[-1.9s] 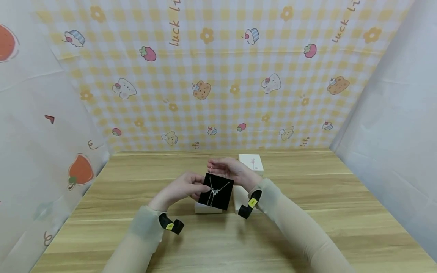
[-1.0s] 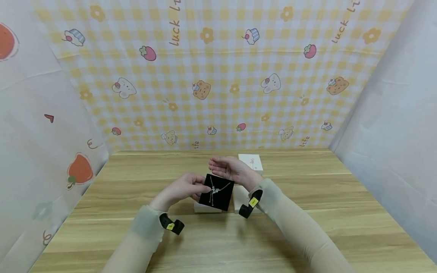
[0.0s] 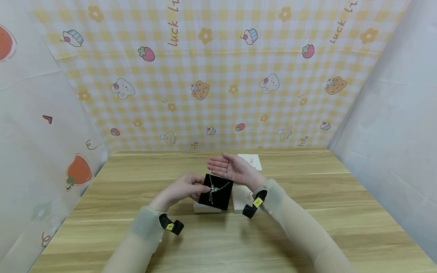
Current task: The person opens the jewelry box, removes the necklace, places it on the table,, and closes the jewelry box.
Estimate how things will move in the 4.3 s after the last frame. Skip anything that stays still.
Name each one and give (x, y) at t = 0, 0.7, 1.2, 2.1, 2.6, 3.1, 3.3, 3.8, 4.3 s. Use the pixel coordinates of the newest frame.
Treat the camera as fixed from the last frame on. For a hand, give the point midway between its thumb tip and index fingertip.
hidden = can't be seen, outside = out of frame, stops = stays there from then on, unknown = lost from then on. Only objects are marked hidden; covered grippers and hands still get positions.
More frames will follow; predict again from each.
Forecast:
silver necklace: (214, 190) (215, 191) (216, 192) (217, 190) (217, 189) (217, 187) (217, 185) (218, 182) (217, 175)
right hand: (214, 156) (218, 155) (219, 151) (221, 146) (221, 144) (219, 142) (219, 140) (218, 137) (220, 132)

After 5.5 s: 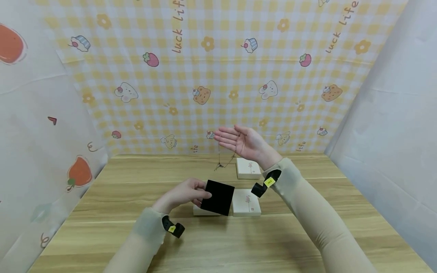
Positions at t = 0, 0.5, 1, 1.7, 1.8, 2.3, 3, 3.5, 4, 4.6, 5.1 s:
black foam insert: (217, 197) (203, 186) (187, 173) (181, 170) stops
silver necklace: (220, 165) (215, 166) (211, 170) (202, 176) (203, 176) (203, 171) (205, 171) (204, 176) stops
left hand: (209, 198) (195, 186) (176, 176) (170, 173) stops
right hand: (224, 126) (220, 129) (212, 133) (200, 143) (199, 144) (194, 148) (197, 147) (200, 148) unknown

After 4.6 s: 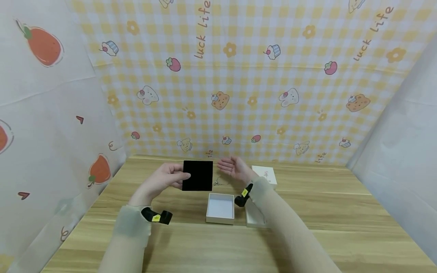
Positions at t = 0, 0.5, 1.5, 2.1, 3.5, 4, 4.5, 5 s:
right hand: (224, 158) (228, 160) (231, 158) (234, 160) (240, 159) (242, 159) unknown

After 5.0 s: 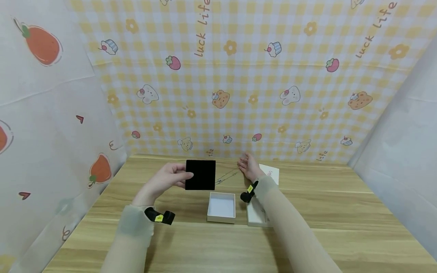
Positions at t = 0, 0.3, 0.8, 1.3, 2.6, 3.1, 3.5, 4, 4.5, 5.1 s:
black foam insert: (200, 175) (200, 175) (200, 174) (200, 174) (201, 174) (201, 174) (201, 174) (204, 175) (207, 176) (214, 180)
silver necklace: (226, 177) (227, 177) (227, 176) (227, 176) (229, 174) (231, 174) (232, 174) (243, 175) stops
left hand: (190, 177) (190, 176) (190, 176) (190, 176) (190, 176) (191, 176) (190, 176) (193, 178) (197, 178) (205, 180)
right hand: (244, 155) (244, 155) (246, 155) (248, 154) (255, 154) (256, 154) (257, 154) (255, 153) (246, 160) (227, 179)

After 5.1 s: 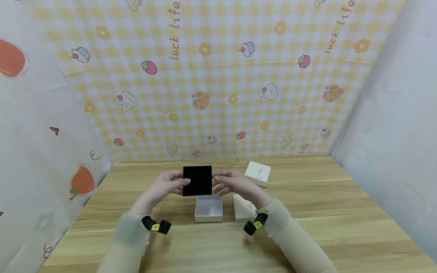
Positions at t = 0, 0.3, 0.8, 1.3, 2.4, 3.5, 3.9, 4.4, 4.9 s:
black foam insert: (197, 180) (200, 182) (204, 183) (210, 177) (210, 184) (209, 200) stops
left hand: (188, 182) (191, 184) (189, 181) (192, 190) (196, 206) stops
right hand: (210, 178) (209, 183) (213, 183) (219, 178) (219, 184) (213, 191) (213, 192) (211, 194) (211, 195)

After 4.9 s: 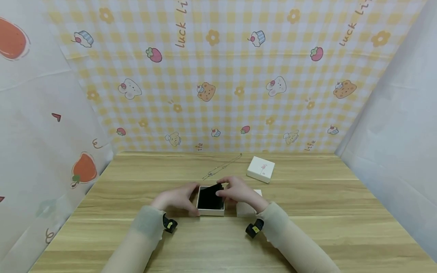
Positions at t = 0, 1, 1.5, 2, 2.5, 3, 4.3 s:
white jewelry box lid: (248, 207) (248, 207) (248, 207) (248, 207) (248, 207) (249, 203) (245, 198)
right hand: (214, 190) (213, 198) (213, 201) (213, 199) (230, 189) (240, 200) (240, 197)

